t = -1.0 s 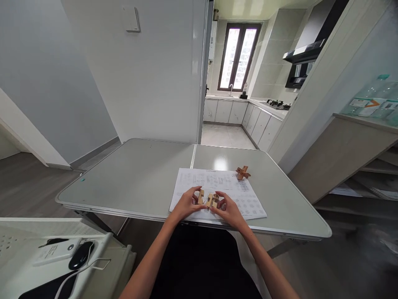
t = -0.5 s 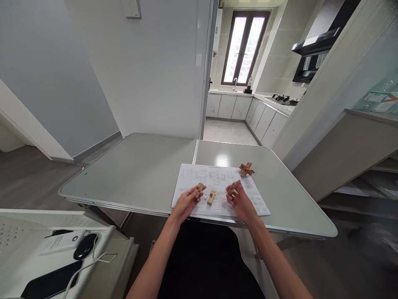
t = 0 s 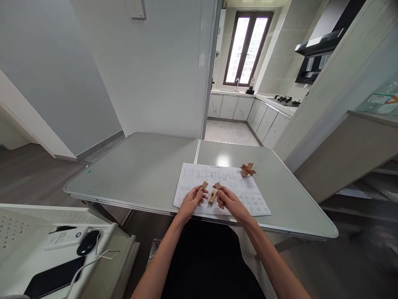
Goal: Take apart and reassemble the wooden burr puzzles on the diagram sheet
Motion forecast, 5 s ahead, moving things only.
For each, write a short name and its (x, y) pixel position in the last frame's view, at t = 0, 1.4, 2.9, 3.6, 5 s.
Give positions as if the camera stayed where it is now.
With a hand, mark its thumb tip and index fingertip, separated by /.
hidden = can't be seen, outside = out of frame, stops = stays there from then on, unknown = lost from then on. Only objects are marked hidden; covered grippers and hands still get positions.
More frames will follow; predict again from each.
notched wooden puzzle piece: (203, 187) (203, 189) (213, 197) (206, 191) (198, 190)
notched wooden puzzle piece: (218, 187) (218, 184) (218, 186) (211, 190) (206, 189)
left hand: (204, 191)/(207, 188) (205, 190)/(206, 187) (215, 198)/(220, 206) (212, 195)/(216, 192) (203, 194)/(207, 191)
right hand: (218, 190)/(213, 190) (219, 187)/(216, 189) (222, 190)/(217, 190) (218, 197)/(211, 189) (207, 201)/(206, 199)

